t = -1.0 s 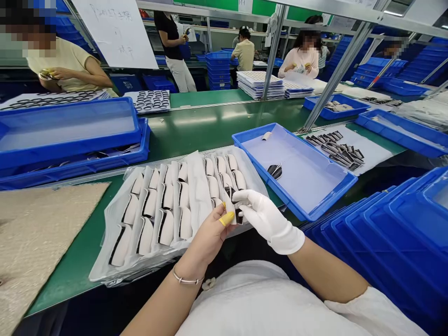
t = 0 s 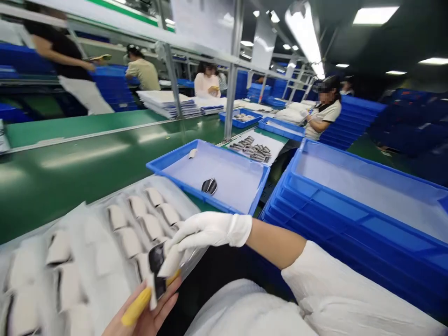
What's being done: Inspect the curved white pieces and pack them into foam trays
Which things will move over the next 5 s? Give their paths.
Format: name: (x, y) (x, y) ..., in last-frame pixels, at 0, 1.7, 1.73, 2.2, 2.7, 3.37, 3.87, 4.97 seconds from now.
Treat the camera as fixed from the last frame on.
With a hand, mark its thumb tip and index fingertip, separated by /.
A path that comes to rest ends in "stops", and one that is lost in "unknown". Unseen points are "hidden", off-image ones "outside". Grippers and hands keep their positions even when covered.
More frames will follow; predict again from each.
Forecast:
curved white piece with black inside: (161, 268) (149, 291) (147, 295) (161, 282) (171, 283) (166, 286) (166, 283) (242, 194)
left hand: (154, 277)/(168, 266) (156, 277)/(167, 261) (157, 278)/(167, 261) (149, 285)/(167, 278) (172, 278)/(167, 276) (161, 284)/(179, 280) (158, 284)/(173, 276) unknown
right hand: (179, 250)/(175, 253) outside/(130, 274) outside/(127, 277) (152, 334)/(140, 262) (156, 257)/(171, 257) (167, 249)/(168, 254) (152, 295)/(149, 249) (236, 190)/(242, 190)

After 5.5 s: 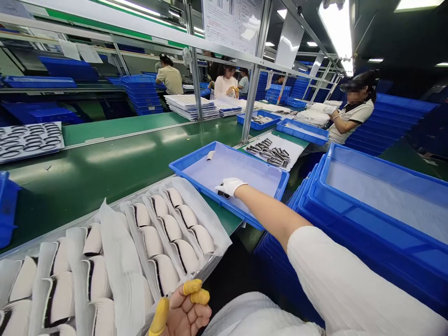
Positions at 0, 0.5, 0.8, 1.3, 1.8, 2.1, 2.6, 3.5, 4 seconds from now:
curved white piece with black inside: (255, 203) (252, 208) (249, 212) stops
curved white piece with black inside: (223, 191) (207, 225) (184, 275) (173, 304) (192, 307) (193, 307) (180, 304) (173, 310) (187, 301)

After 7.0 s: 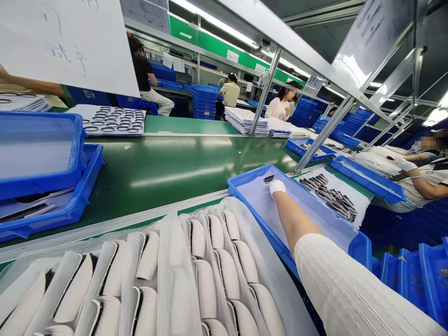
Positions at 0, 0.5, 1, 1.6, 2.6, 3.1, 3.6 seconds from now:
curved white piece: hidden (270, 180) (263, 170) hidden hidden hidden outside

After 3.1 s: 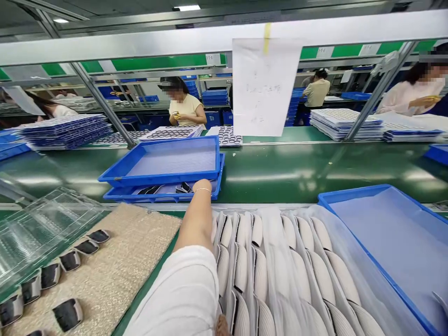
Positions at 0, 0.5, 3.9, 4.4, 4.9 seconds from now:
left hand: (212, 187)/(208, 184) (285, 299)/(293, 292) unknown

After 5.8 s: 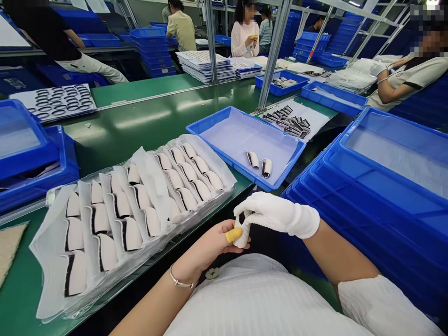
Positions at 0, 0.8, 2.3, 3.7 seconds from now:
curved white piece: (243, 233) (238, 218) (242, 220) (241, 223)
curved half shell with black inside: (238, 231) (234, 218) (235, 214) (239, 228)
left hand: (247, 228)/(247, 233) (246, 222)/(241, 223) (238, 219)/(239, 217) (238, 223)/(254, 229)
right hand: (245, 219)/(236, 218) (232, 248)/(228, 206) (241, 201)/(241, 203) (249, 201)/(245, 204)

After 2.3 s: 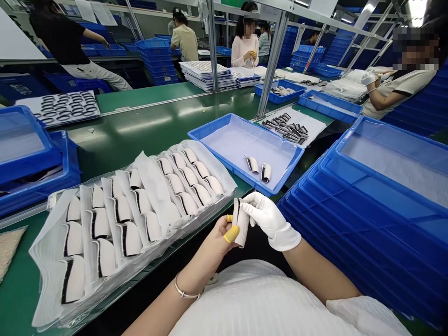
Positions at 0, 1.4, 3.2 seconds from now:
curved white piece: (242, 224) (242, 228) (237, 146)
curved half shell with black inside: (236, 218) (239, 233) (234, 138)
left hand: (239, 224)/(240, 222) (239, 228)/(255, 233) (238, 140)/(238, 146)
right hand: (242, 205)/(242, 207) (250, 205)/(245, 209) (267, 153)/(265, 155)

